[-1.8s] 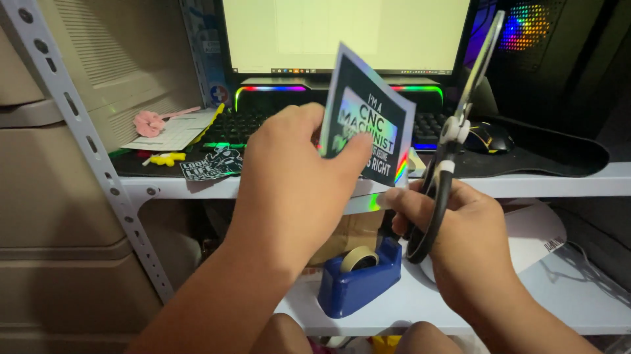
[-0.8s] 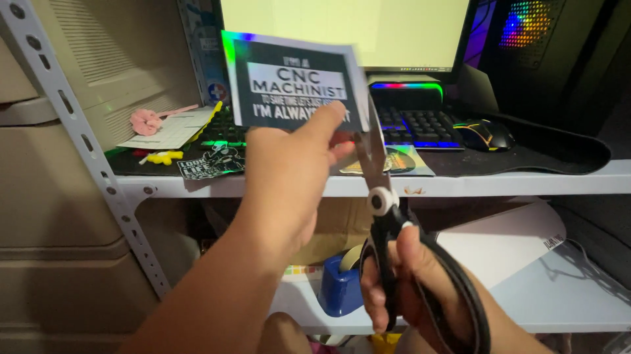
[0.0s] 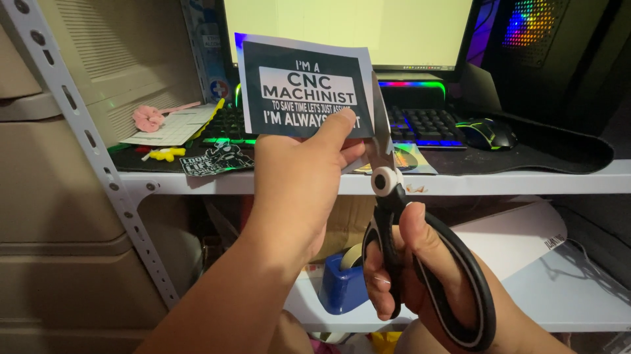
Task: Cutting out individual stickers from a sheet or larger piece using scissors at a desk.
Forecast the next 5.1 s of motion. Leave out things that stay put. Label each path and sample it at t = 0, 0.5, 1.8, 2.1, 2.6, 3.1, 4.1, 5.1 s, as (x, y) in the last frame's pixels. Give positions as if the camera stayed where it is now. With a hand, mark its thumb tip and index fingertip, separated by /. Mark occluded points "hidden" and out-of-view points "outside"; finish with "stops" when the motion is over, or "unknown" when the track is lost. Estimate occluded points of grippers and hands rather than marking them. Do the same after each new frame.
black and white scissors: (386, 191) (385, 191) (389, 181) (388, 183) (389, 181) (389, 185) (418, 178) (384, 198)
rectangular CNC machinist sticker: (307, 90) (305, 91) (319, 99) (319, 100) (326, 108) (311, 104) (355, 123) (320, 84)
left hand: (349, 109)/(339, 139) (348, 110)/(337, 136) (361, 123)/(359, 121) (359, 125)/(361, 127) (365, 134)/(372, 141) (338, 127)/(332, 119) (395, 151)/(359, 189) (334, 119)/(312, 88)
right hand: (418, 207)/(372, 275) (412, 210)/(372, 272) (410, 192)/(383, 278) (403, 198)/(374, 270) (401, 194)/(382, 273) (396, 203)/(375, 265) (439, 179)/(383, 253) (412, 213)/(371, 292)

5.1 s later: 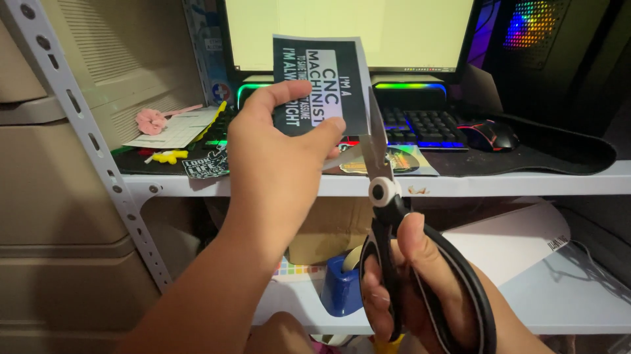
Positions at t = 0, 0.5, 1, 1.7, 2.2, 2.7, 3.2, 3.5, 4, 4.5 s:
black and white scissors: (385, 200) (387, 194) (388, 195) (385, 196) (394, 186) (393, 191) (396, 189) (396, 188) (402, 188) (406, 191)
rectangular CNC machinist sticker: (320, 87) (326, 91) (328, 89) (326, 90) (342, 97) (336, 105) (345, 113) (344, 113) (351, 120) (356, 127)
left hand: (335, 121)/(313, 90) (341, 124)/(317, 94) (344, 122)/(319, 92) (344, 122)/(317, 89) (357, 132)/(333, 98) (357, 119)/(324, 90) (353, 125)/(327, 84) (352, 125)/(328, 83) (359, 132)/(334, 91) (363, 139)/(339, 95)
right hand: (413, 214)/(372, 293) (413, 213)/(375, 284) (409, 211)/(379, 288) (391, 214)/(387, 303) (412, 199)/(388, 286) (387, 210)/(389, 292) (382, 225)/(387, 277) (380, 223)/(392, 274) (379, 213)/(394, 272) (379, 212)/(397, 269)

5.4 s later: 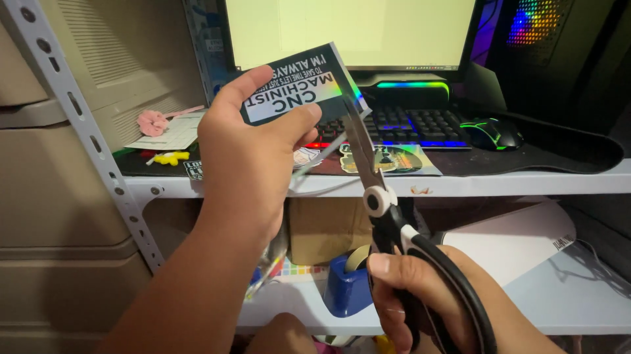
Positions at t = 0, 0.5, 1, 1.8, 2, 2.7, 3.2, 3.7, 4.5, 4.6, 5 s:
black and white scissors: (380, 208) (395, 195) (397, 193) (396, 195) (394, 197) (399, 185) (403, 179) (455, 172) (460, 186) (469, 182) (460, 182)
rectangular CNC machinist sticker: (294, 90) (306, 94) (306, 92) (306, 97) (306, 98) (326, 110) (335, 119) (282, 133) (355, 147) (364, 151) (373, 161)
left hand: (309, 106)/(269, 73) (328, 116)/(291, 69) (328, 115)/(290, 67) (328, 117)/(292, 71) (328, 119)/(292, 72) (345, 133)/(312, 83) (351, 145)/(320, 95) (272, 145)/(225, 99) (355, 161)/(345, 138) (354, 163)/(353, 144) (372, 168)/(352, 152)
right hand: (369, 254)/(400, 336) (390, 237)/(393, 291) (393, 235)/(392, 285) (392, 230)/(400, 292) (380, 232)/(407, 299) (388, 217)/(394, 272) (386, 205)/(399, 269) (425, 193)/(428, 234) (433, 208)/(435, 242) (439, 206)/(442, 248) (432, 204)/(434, 238)

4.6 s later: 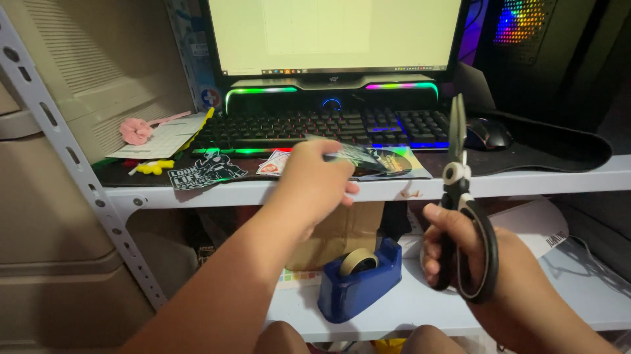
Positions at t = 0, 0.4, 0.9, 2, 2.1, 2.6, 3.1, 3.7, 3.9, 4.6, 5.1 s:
black and white scissors: (456, 185) (448, 185) (437, 192) (484, 151) (479, 144) (491, 149) (514, 145) (593, 102) (579, 99) (399, 205) (398, 197)
rectangular CNC machinist sticker: (350, 155) (360, 166) (356, 168) (377, 160) (373, 160) hidden hidden hidden hidden hidden hidden
square holographic sticker with round black design: (396, 163) (396, 163) (396, 163) (409, 167) (393, 178) (398, 179) (415, 174) (439, 148) (397, 103) (319, 122) (341, 128)
black die-cut sticker with white lettering: (206, 172) (206, 172) (216, 172) (373, 161) (371, 160) (348, 135) (368, 180) (364, 179) stops
die-cut sticker with white outline and orange text: (343, 168) (343, 168) (343, 168) hidden hidden (362, 177) (384, 170) hidden hidden hidden hidden
left hand: (340, 168)/(340, 148) (359, 172)/(339, 156) (211, 200)/(219, 176) (362, 171)/(333, 186) (361, 171)/(354, 185) (328, 156)/(323, 172) (356, 204)/(357, 173) (423, 142)/(377, 103) (390, 119)/(380, 100) (323, 140)/(324, 141) (347, 149)/(347, 153)
right hand: (427, 211)/(432, 254) (420, 209)/(423, 244) (411, 217)/(417, 251) (454, 156)/(451, 181) (432, 169)/(437, 177) (438, 191)/(443, 189) (458, 186)/(460, 185) (508, 187)/(508, 177) (508, 187)/(518, 145) (418, 224)/(368, 268) (428, 209)/(349, 240)

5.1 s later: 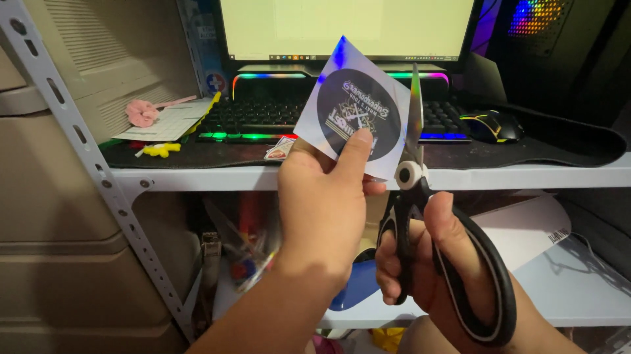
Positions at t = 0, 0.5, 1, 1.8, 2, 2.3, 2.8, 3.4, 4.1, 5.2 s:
black and white scissors: (411, 185) (411, 185) (410, 185) (408, 186) (406, 187) (403, 189) (400, 192) (398, 195) (395, 198) (405, 191)
square holographic sticker with round black design: (357, 112) (354, 117) (353, 116) (352, 115) (351, 117) (347, 119) (343, 120) (338, 119) (331, 115) (350, 130)
left hand: (362, 134)/(361, 138) (363, 135)/(365, 170) (362, 132)/(362, 165) (361, 131)/(359, 158) (358, 132)/(358, 157) (353, 132)/(350, 161) (344, 130)/(347, 151) (334, 125)/(338, 144) (317, 116)/(324, 145) (345, 128)/(332, 169)
right hand: (444, 196)/(359, 227) (450, 196)/(389, 270) (447, 195)/(394, 267) (440, 198)/(409, 259) (440, 198)/(398, 265) (435, 200)/(399, 266) (431, 205)/(395, 268) (426, 211)/(395, 271) (414, 213)/(394, 274) (428, 203)/(403, 275)

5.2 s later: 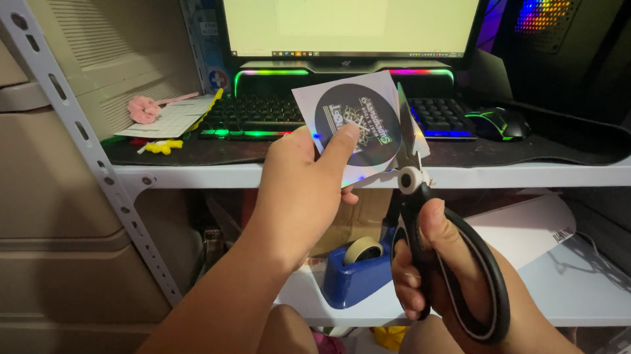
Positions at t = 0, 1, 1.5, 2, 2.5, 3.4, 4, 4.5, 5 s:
left hand: (350, 124)/(336, 166) (339, 119)/(330, 161) (338, 105)/(338, 143) (369, 142)/(369, 164) (364, 140)/(368, 153) (357, 136)/(348, 183) (360, 139)/(354, 174) (348, 131)/(349, 154) (328, 124)/(324, 160)
right hand: (434, 201)/(408, 274) (432, 209)/(410, 279) (427, 204)/(419, 284) (436, 199)/(407, 266) (438, 202)/(411, 270) (439, 202)/(410, 273) (441, 198)/(417, 266) (442, 201)/(419, 271) (433, 209)/(407, 275)

